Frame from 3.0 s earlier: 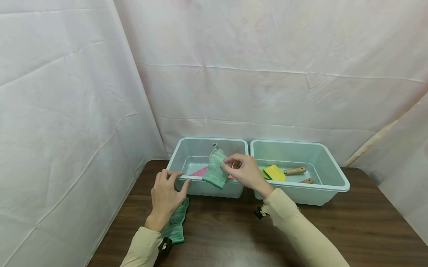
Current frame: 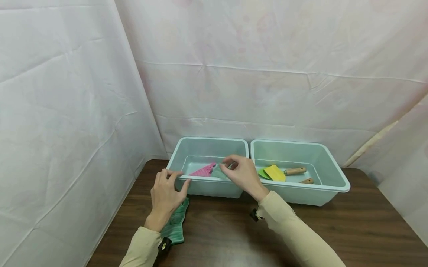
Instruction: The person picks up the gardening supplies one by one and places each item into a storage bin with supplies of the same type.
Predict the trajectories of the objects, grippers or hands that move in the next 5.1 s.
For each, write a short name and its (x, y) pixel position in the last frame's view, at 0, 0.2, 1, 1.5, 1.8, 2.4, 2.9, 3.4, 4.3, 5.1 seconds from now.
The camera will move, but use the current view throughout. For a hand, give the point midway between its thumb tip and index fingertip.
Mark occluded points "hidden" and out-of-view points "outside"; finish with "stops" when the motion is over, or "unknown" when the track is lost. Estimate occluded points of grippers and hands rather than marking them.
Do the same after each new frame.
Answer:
right hand: (220, 166) (219, 168) (215, 174) (210, 182) (209, 187) (203, 197) (200, 204) (197, 209) (189, 215) (181, 226)

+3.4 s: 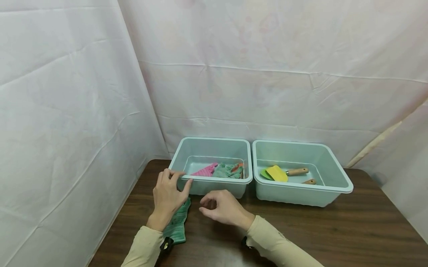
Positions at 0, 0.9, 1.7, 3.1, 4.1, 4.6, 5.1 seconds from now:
right hand: (198, 209) (191, 214) (183, 226) (182, 231) (185, 234) (187, 231) (190, 227)

